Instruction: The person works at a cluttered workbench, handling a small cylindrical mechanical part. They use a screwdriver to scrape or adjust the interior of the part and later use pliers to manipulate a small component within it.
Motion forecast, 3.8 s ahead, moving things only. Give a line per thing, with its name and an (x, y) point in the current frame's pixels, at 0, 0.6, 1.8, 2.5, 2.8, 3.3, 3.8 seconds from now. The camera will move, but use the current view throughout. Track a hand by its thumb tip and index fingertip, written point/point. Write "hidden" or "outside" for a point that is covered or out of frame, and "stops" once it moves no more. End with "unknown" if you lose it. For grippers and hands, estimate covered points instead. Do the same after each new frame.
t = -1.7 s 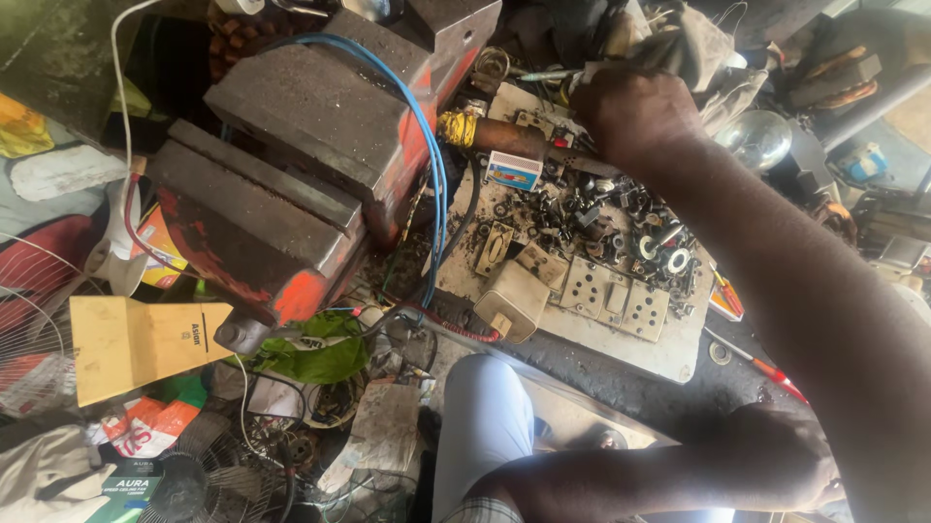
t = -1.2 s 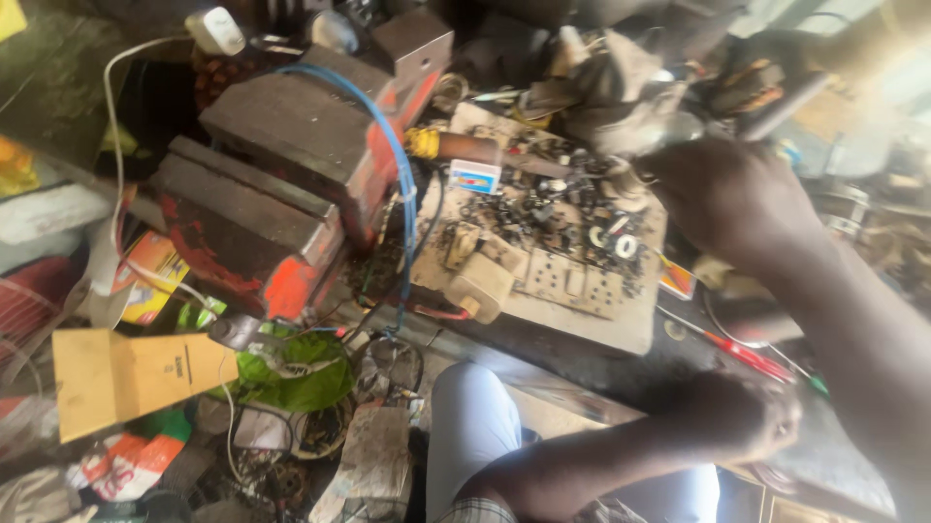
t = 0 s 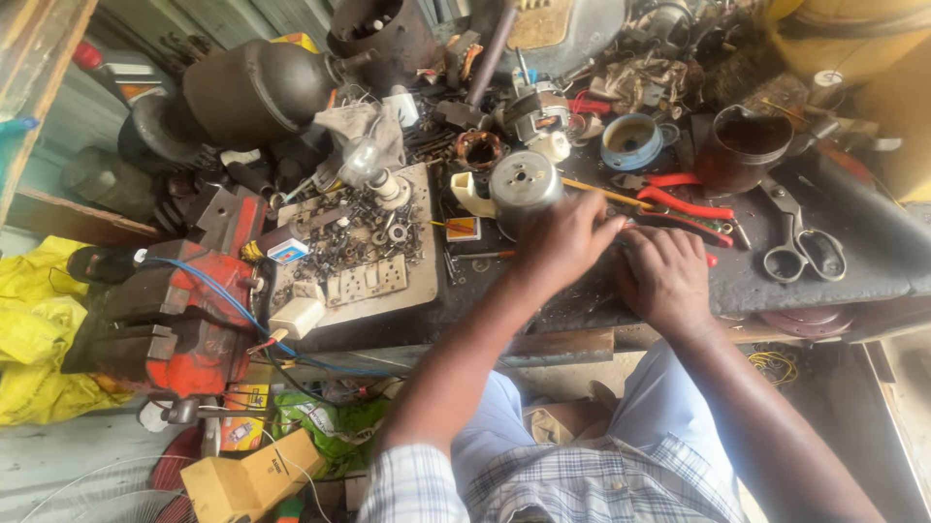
dirty crumpled rag: (640, 83) (656, 91) (718, 126) (584, 351) (590, 338) (526, 345) (640, 199)
left hand: (620, 220)/(596, 219) (682, 118)/(656, 64) (665, 116)/(650, 70) (555, 433)/(561, 406) (479, 465)/(532, 363) (462, 373)/(486, 319) (495, 356)/(489, 300)
right hand: (618, 255)/(625, 230) (615, 245)/(619, 225) (630, 253)/(665, 219) (537, 376)/(538, 347) (550, 345)/(552, 342) (502, 413)/(496, 349) (612, 241)/(616, 229)

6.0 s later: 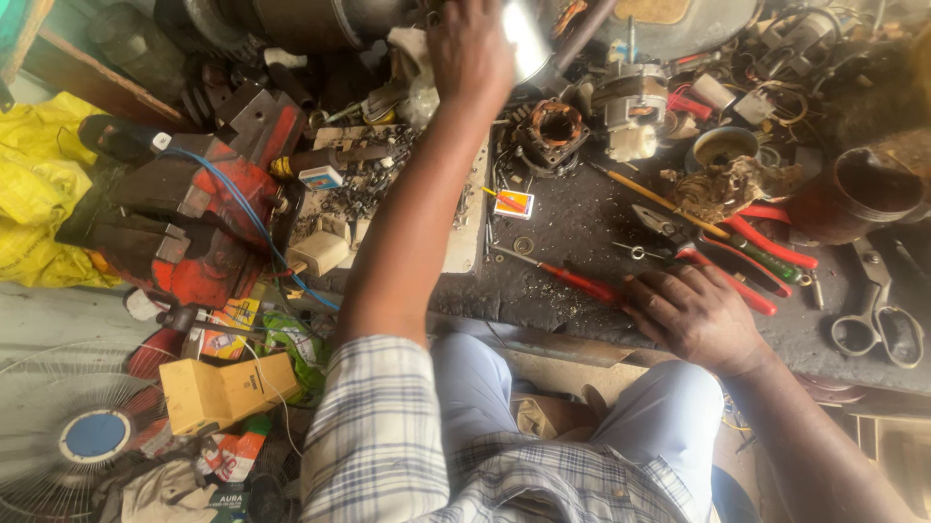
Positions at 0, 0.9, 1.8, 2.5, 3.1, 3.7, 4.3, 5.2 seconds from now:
steel mixer jar with cream handle: (521, 41) (491, 59) stops
motor stator with copper windings: (553, 131) (558, 133) (547, 109) (576, 286) (574, 295) stops
long red-handled screwdriver: (579, 282) (613, 273) (731, 184) (710, 161) stops
round metal motor end cover: hidden hidden (565, 162) (587, 214) stops
dark brown pot: (858, 195) (858, 195) (858, 195) (858, 195) (858, 195) (860, 127) (767, 123) (767, 123)
left hand: (523, 26)/outside (582, 183)/(558, 148) (572, 115)/(541, 106) (583, 322)/(559, 306) (584, 327)/(563, 262) (580, 322)/(557, 256) (574, 328)/(540, 246) (575, 337)/(532, 248)
right hand: (632, 310)/(629, 278) (649, 317)/(652, 277) (700, 249)/(743, 208) (656, 261)/(664, 238) (794, 228)/(852, 224) (751, 134)/(908, 54) (725, 229)/(732, 217) (735, 244)/(730, 226)

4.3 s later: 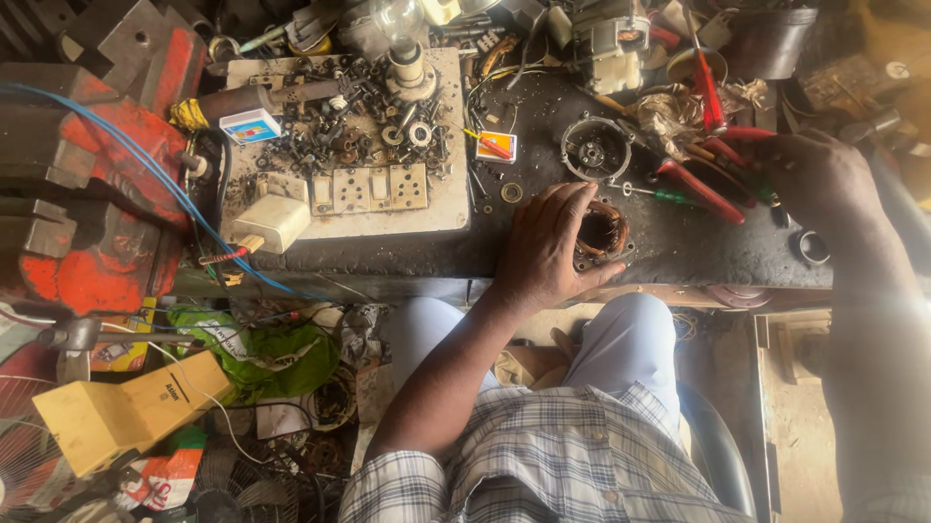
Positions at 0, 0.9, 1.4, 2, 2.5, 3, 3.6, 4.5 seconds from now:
red-handled cutters: (738, 142) (740, 149) (739, 149) (750, 150) (815, 145) (811, 154) (802, 163) (802, 163)
left hand: (619, 267)/(589, 182) (613, 277)/(568, 187) (611, 283)/(564, 201) (623, 265)/(592, 173) (604, 273)/(588, 186) (605, 275)/(595, 196) (605, 274)/(596, 195) (603, 277)/(587, 197)
right hand: (746, 154)/(749, 143) (749, 169)/(743, 152) (767, 179)/(751, 180) (771, 182)/(740, 146) (837, 183)/(841, 166) (816, 189)/(814, 170) (671, 244)/(674, 223) (549, 168)/(549, 134)

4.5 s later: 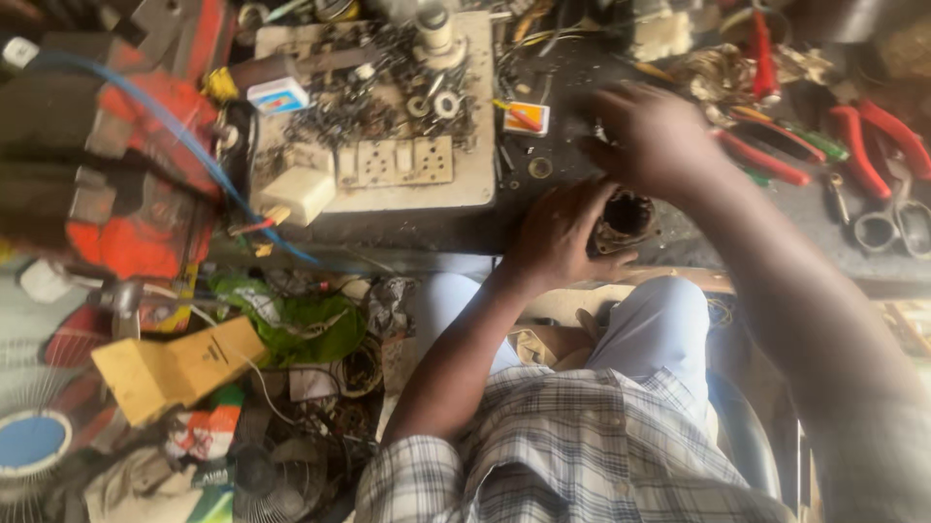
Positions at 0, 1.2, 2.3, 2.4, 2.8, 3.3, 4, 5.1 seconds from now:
red and black pliers: (764, 150) (764, 150) (764, 150) (764, 150) (715, 119) (787, 122) hidden hidden
green-handled screwdriver: (706, 175) (706, 175) (706, 175) (706, 175) (717, 148) (772, 149) (772, 149) hidden
small red and yellow screwdriver: hidden (734, 153) (675, 202) (688, 185) (764, 116) (707, 186) (716, 192) (664, 255)
left hand: (633, 260)/(620, 174) (637, 260)/(613, 166) (613, 247)/(626, 162) (613, 246)/(627, 166) (612, 251)/(617, 172) (625, 255)/(599, 170) (629, 242)/(625, 204) (618, 217)/(606, 217)
right hand: (580, 143)/(582, 105) (745, 175)/(745, 177) (683, 222)/(696, 201) (694, 208)/(707, 188) (757, 133)/(779, 129) (707, 195)/(705, 187) (731, 194)/(713, 192) (671, 262)/(669, 255)

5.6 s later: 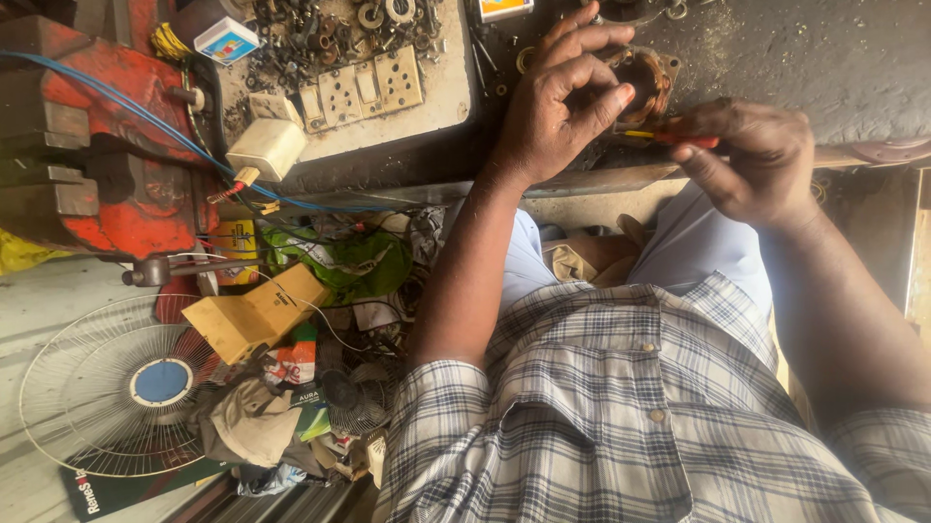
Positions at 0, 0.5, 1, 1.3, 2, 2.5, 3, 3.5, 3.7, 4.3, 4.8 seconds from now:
small red and yellow screwdriver: (672, 139) (674, 140) (693, 145) (708, 130) (672, 147) (699, 123) (688, 124) (675, 133) (669, 135) (662, 145) (676, 141)
left hand: (626, 95)/(611, 97) (613, 99)/(630, 93) (627, 135)/(622, 125) (612, 109)/(605, 107) (632, 74)/(628, 61) (618, 82)/(607, 68) (619, 82)/(609, 68) (626, 86)/(613, 67) (618, 87)/(613, 68) (605, 87)/(611, 68) (611, 120)/(634, 107)
right hand: (676, 144)/(682, 139) (679, 146)/(678, 133) (707, 155)/(705, 146) (723, 134)/(718, 128) (676, 156)/(679, 147) (705, 125)/(709, 115) (696, 139)/(698, 124) (679, 135)/(682, 129) (675, 137)/(677, 130) (674, 137)/(666, 125) (697, 130)/(686, 131)

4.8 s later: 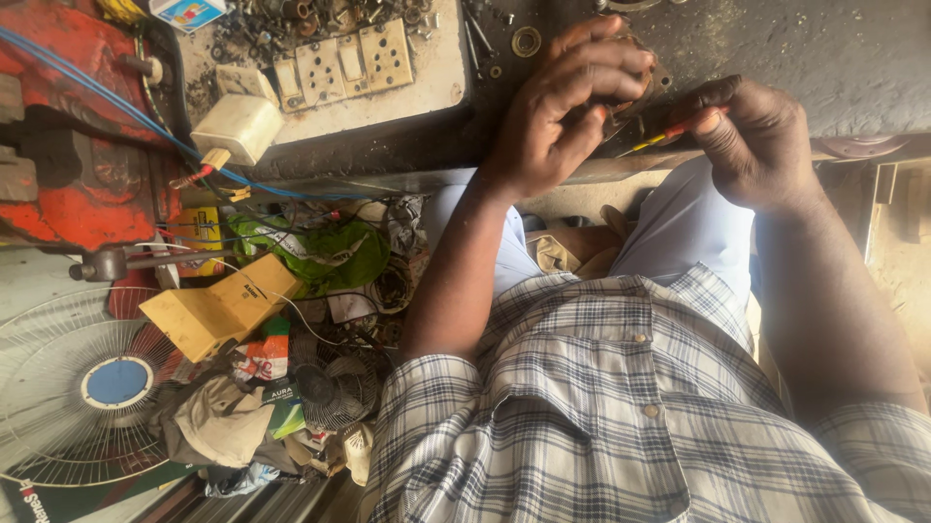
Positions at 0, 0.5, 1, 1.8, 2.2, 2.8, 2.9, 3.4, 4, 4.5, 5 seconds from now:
small red and yellow screwdriver: (675, 131) (710, 129) (654, 137) (663, 146) (698, 139) (754, 85) (744, 82) (689, 133) (684, 130) (672, 134) (680, 130)
left hand: (611, 106)/(636, 94) (604, 93)/(603, 87) (586, 63)/(597, 56) (589, 62)/(589, 62) (592, 67)/(588, 69) (639, 30)/(634, 33) (631, 42)/(628, 39) (628, 47)/(634, 45) (630, 55)/(632, 51) (631, 61)/(626, 59) (636, 64)/(623, 74)
right hand: (697, 119)/(684, 120) (745, 105)/(724, 112) (660, 120)/(646, 121) (612, 158)/(654, 121) (658, 132)/(678, 116) (741, 91)/(764, 72) (725, 93)/(758, 69) (671, 144)/(691, 132) (661, 133)/(681, 132) (654, 142)/(671, 131) (665, 129)/(681, 129)

